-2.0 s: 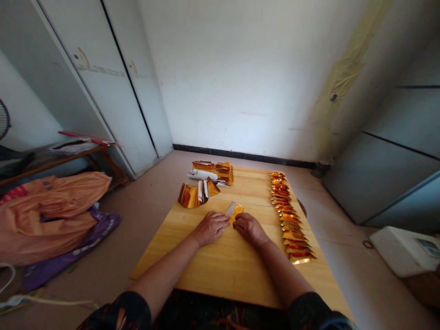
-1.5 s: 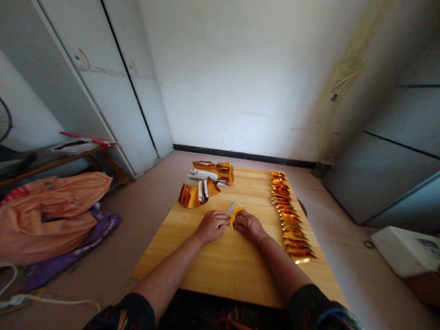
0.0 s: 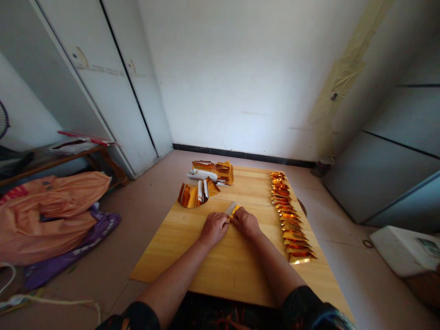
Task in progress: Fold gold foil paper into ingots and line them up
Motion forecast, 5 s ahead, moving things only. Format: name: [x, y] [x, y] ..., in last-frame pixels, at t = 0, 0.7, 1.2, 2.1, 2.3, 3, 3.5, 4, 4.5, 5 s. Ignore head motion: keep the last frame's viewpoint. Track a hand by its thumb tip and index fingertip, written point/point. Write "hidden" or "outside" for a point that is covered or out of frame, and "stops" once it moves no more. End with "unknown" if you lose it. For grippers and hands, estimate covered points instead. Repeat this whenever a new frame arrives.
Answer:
right hand: [232, 217]/[235, 219] [233, 216]/[234, 216] [235, 216]/[236, 217] [240, 215]/[235, 215] [240, 217]/[238, 218] [241, 224]/[238, 226] [242, 223]/[239, 225] [243, 222]/[241, 224] [241, 223]/[239, 226] [242, 217]/[242, 220]

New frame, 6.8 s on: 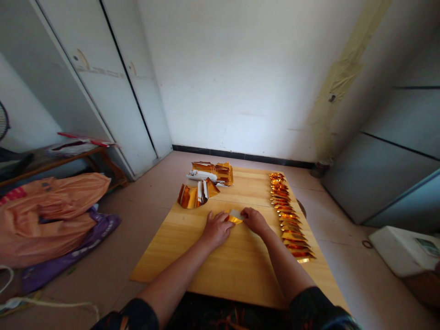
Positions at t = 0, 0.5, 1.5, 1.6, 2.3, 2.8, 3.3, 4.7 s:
gold foil paper piece: [235, 217] [236, 218] [231, 225] stops
right hand: [246, 219]/[241, 216] [246, 219]/[244, 215] [235, 235]/[232, 231] [234, 232]/[232, 232] [232, 229]/[229, 231] [230, 227]/[229, 230] [231, 223]/[232, 226] [236, 224]/[235, 223]

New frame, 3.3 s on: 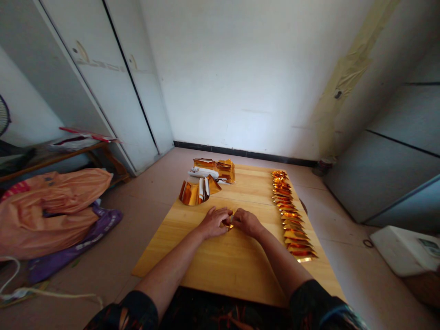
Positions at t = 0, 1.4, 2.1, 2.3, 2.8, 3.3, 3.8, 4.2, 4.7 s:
left hand: [228, 229]/[229, 225] [227, 229]/[230, 228] [229, 226]/[235, 224] [226, 228]/[236, 226] [230, 222]/[232, 223] [230, 222]/[232, 222] [228, 220]/[233, 218] [227, 220]/[231, 220] [227, 216]/[231, 215]
right hand: [233, 221]/[234, 223] [238, 222]/[237, 220] [239, 227]/[234, 227] [237, 227]/[236, 228] [240, 225]/[241, 228] [236, 225]/[239, 226] [238, 224]/[240, 226] [242, 221]/[241, 225] [246, 219]/[245, 222]

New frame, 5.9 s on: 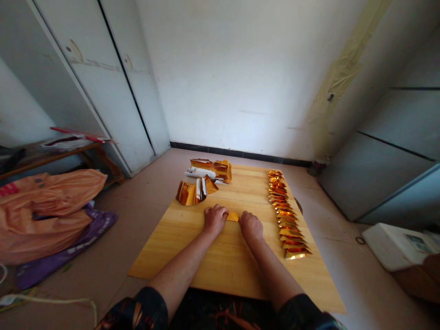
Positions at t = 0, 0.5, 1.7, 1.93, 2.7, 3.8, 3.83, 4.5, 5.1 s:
left hand: [225, 214]/[228, 214] [228, 217]/[231, 219] [222, 219]/[230, 216] [223, 219]/[230, 216] [231, 218]/[230, 221] [228, 215]/[231, 217] [228, 214]/[231, 216] [228, 210]/[230, 214] [229, 218]/[229, 223]
right hand: [243, 217]/[244, 219] [239, 218]/[237, 221] [244, 221]/[242, 219] [246, 220]/[241, 220] [246, 218]/[241, 219] [238, 212]/[236, 215] stops

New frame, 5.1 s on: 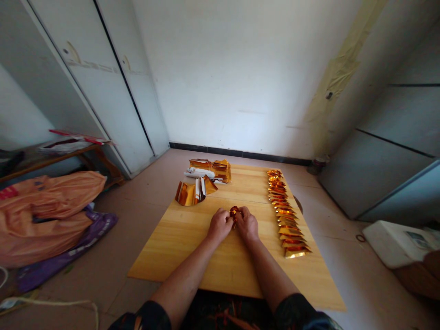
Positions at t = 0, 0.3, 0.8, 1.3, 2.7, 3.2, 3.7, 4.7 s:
gold foil paper piece: [234, 213] [236, 214] [237, 213] [237, 212] [237, 213] [237, 220] [286, 250] [263, 170]
left hand: [229, 218]/[228, 223] [228, 217]/[228, 222] [230, 220]/[232, 220] [230, 220]/[235, 220] [227, 217]/[231, 212] [235, 223]/[238, 217] [237, 221]/[239, 212] [233, 222]/[236, 224]
right hand: [238, 212]/[236, 212] [236, 218]/[237, 208] [238, 216]/[237, 211] [238, 214]/[236, 214] [242, 217]/[243, 204] [242, 218]/[242, 221] [291, 248]/[286, 250] [267, 169]/[267, 173]

